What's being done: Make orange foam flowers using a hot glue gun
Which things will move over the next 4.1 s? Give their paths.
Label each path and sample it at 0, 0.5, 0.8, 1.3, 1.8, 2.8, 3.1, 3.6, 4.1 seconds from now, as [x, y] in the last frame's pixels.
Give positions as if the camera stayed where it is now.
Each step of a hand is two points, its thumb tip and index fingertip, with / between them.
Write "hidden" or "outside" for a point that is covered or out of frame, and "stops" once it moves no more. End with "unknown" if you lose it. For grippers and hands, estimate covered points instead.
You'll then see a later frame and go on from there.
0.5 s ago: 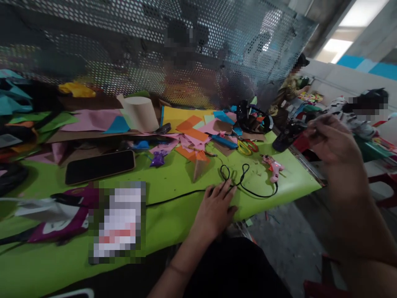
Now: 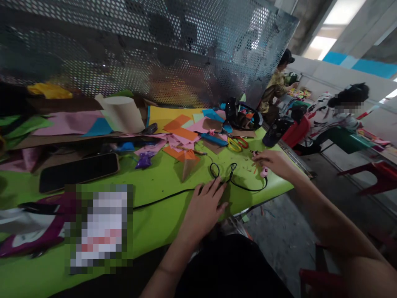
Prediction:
right hand: [260, 160]/[253, 162] [252, 163]/[249, 165] [249, 158]/[246, 160] [248, 166]/[246, 168] [242, 163]/[238, 163] [242, 135]/[246, 135] [255, 112]/[257, 109] [219, 169]/[217, 171] [220, 172]/[217, 172]

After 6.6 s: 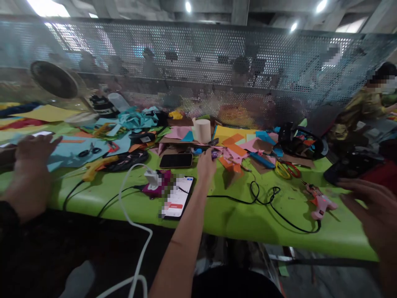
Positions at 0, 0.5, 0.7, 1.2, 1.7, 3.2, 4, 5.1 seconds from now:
small purple plastic packet: [215, 154] [236, 166] [230, 163] [269, 195] [273, 209] [260, 187] [253, 187] [253, 183]
left hand: [213, 159]/[214, 150] [236, 168]/[236, 165] [235, 167]/[232, 161] [278, 189]/[272, 188] [281, 194]/[274, 197] [259, 198]/[260, 183] [251, 194]/[251, 180] [257, 190]/[253, 176]
right hand: [341, 193]/[340, 189] [253, 163]/[252, 169] [261, 165]/[260, 170] [277, 185]/[276, 185] [333, 198]/[326, 199] [393, 228]/outside [276, 205]/[273, 203] [369, 213]/[365, 217]

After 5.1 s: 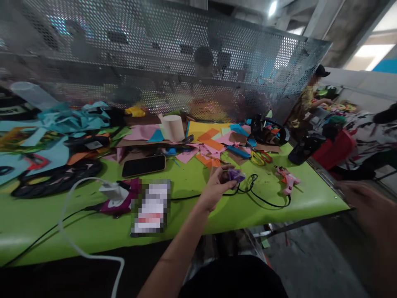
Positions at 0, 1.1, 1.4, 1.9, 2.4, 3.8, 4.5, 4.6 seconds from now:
small purple plastic packet: [234, 175] [227, 167] [227, 168] [228, 167] [228, 167] [227, 169] [227, 173] [227, 174]
left hand: [239, 181]/[233, 168] [231, 175]/[230, 163] [230, 174]/[228, 164] [231, 172]/[231, 166] [227, 169]/[230, 170] [230, 167]/[227, 170] stops
right hand: [322, 181]/[320, 185] [230, 167]/[236, 169] [233, 163]/[236, 169] [237, 159]/[239, 166] [235, 162]/[235, 168] [227, 169]/[227, 167] [229, 168]/[228, 170] [230, 169]/[229, 170]

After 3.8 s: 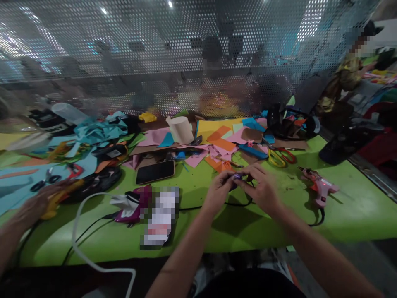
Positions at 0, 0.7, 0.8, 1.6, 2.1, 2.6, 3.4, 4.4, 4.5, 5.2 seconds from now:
small purple plastic packet: [237, 178] [238, 183] [238, 183] [237, 185] [237, 185] [235, 185] [233, 185] [232, 185] [232, 185] [213, 176]
right hand: [237, 179]/[237, 175] [240, 177]/[239, 178] [240, 177]/[239, 178] [238, 179]/[237, 175] [238, 178]/[239, 179] [238, 178]/[238, 174] [239, 177]/[240, 177] [245, 170]/[246, 170] [246, 169]/[247, 169] [247, 169]/[246, 162]

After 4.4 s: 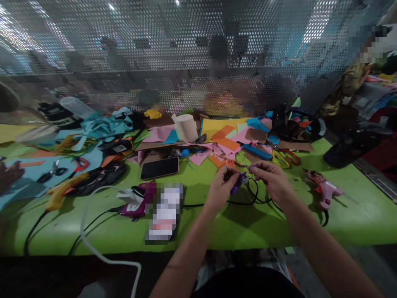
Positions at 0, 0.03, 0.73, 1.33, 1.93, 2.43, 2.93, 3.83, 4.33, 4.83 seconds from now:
small purple plastic packet: [238, 183] [237, 183] [218, 173] [205, 167] stops
brown cone with orange swirl top: [230, 164] [230, 164] [230, 164] [230, 164] [230, 164] [232, 173] [232, 168] [229, 165] [226, 165] [222, 166]
right hand: [251, 168]/[251, 169] [251, 168]/[252, 168] [252, 168]/[251, 161] [257, 165]/[257, 165] [258, 164]/[255, 159] [257, 167]/[258, 164] [261, 164]/[261, 168] [262, 165]/[263, 160] [267, 158]/[264, 163] [262, 165]/[263, 164]

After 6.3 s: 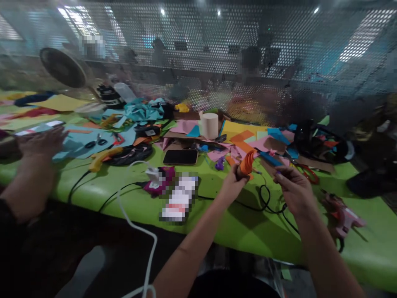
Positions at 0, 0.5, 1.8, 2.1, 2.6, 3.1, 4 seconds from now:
brown cone with orange swirl top: [245, 166] [244, 166] [243, 165] [243, 165] [244, 166] [244, 165] [256, 177]
left hand: [249, 177]/[245, 168] [250, 176]/[244, 169] [250, 175]/[244, 168] [250, 176]/[244, 169] [250, 176]/[244, 169] [250, 176]/[245, 169] [262, 189]/[257, 178]
right hand: [275, 175]/[278, 169] [283, 171]/[279, 171] [281, 170]/[278, 167] [281, 171]/[280, 171] [278, 173]/[278, 170] [281, 172]/[279, 169] [282, 171]/[282, 165]

